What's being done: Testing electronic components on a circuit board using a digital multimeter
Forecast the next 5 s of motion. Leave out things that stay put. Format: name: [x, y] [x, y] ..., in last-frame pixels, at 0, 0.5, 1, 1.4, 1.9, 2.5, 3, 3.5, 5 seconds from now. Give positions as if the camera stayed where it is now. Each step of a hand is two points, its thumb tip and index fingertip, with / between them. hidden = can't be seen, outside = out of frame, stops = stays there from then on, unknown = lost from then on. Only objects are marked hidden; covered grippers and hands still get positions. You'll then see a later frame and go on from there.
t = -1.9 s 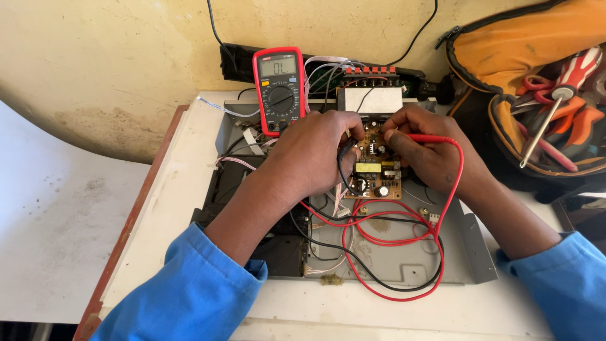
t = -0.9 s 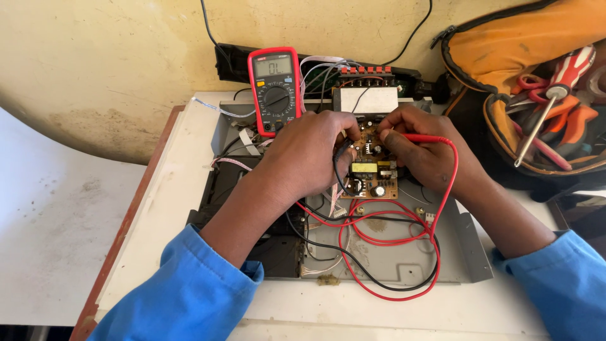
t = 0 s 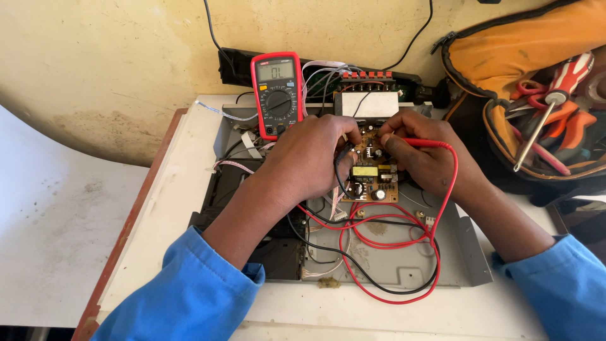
left hand: [349, 156]/[355, 150] [350, 156]/[355, 150] [349, 157]/[354, 149] [349, 155]/[355, 150] [349, 155]/[353, 148] [348, 154]/[356, 144] [347, 155]/[356, 145] [346, 155]/[356, 144] [355, 142]/[359, 140]

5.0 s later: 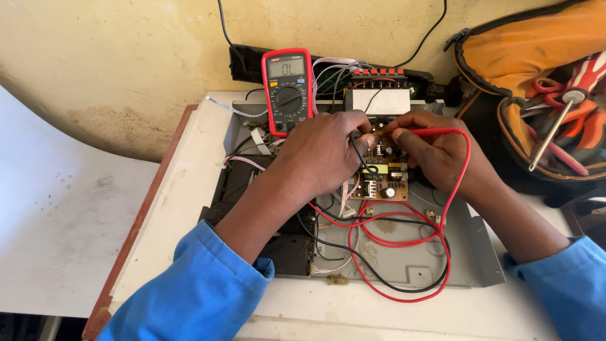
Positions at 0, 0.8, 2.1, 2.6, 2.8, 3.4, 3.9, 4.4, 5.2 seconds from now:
red multimeter probe: [428, 132] [427, 132] [423, 133] [424, 133] [423, 132] [423, 122] [443, 87] [437, 91] [429, 130]
black multimeter probe: [353, 136] [352, 139] [350, 139] [350, 136] [349, 135] [337, 125] [349, 89] [346, 93] [339, 129]
left hand: [365, 139]/[370, 137] [367, 140]/[373, 142] [365, 141]/[372, 142] [365, 139]/[372, 138] [364, 137]/[373, 136] [360, 125]/[361, 121] [370, 93]/[367, 95] [366, 100]/[366, 102] [357, 134]/[352, 140]
right hand: [396, 133]/[387, 134] [395, 133]/[385, 133] [392, 134]/[385, 133] [394, 130]/[385, 130] [393, 130]/[384, 129] [391, 123]/[384, 126] [403, 89]/[396, 93] [399, 95]/[393, 97] [394, 131]/[391, 135]

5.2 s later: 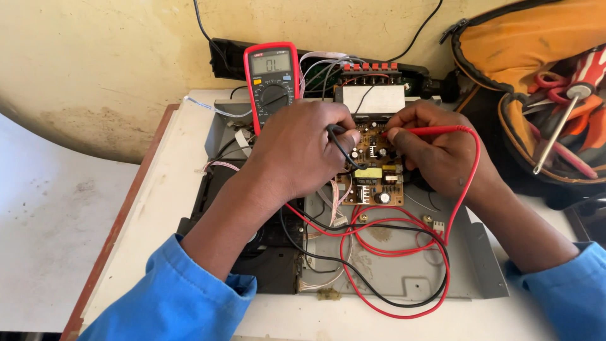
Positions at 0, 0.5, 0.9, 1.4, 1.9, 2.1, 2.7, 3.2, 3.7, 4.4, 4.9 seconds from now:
red multimeter probe: [431, 130] [443, 118] [446, 113] [438, 112] stops
left hand: [354, 136]/[348, 142] [340, 141]/[344, 143] [340, 142]/[342, 141] [342, 140]/[340, 145] [343, 140]/[340, 146] [343, 141]/[343, 146] [338, 144]/[345, 146] stops
right hand: [393, 132]/[390, 136] [408, 128]/[403, 127] [415, 118]/[410, 127] [406, 114]/[400, 140] [407, 120]/[397, 136] stops

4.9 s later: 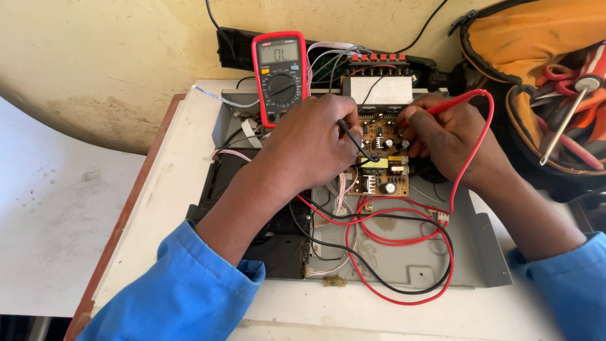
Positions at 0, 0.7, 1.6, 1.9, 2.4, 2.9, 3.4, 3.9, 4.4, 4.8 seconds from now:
left hand: [344, 137]/[354, 141] [343, 138]/[352, 141] [351, 134]/[350, 139] [356, 134]/[351, 139] stops

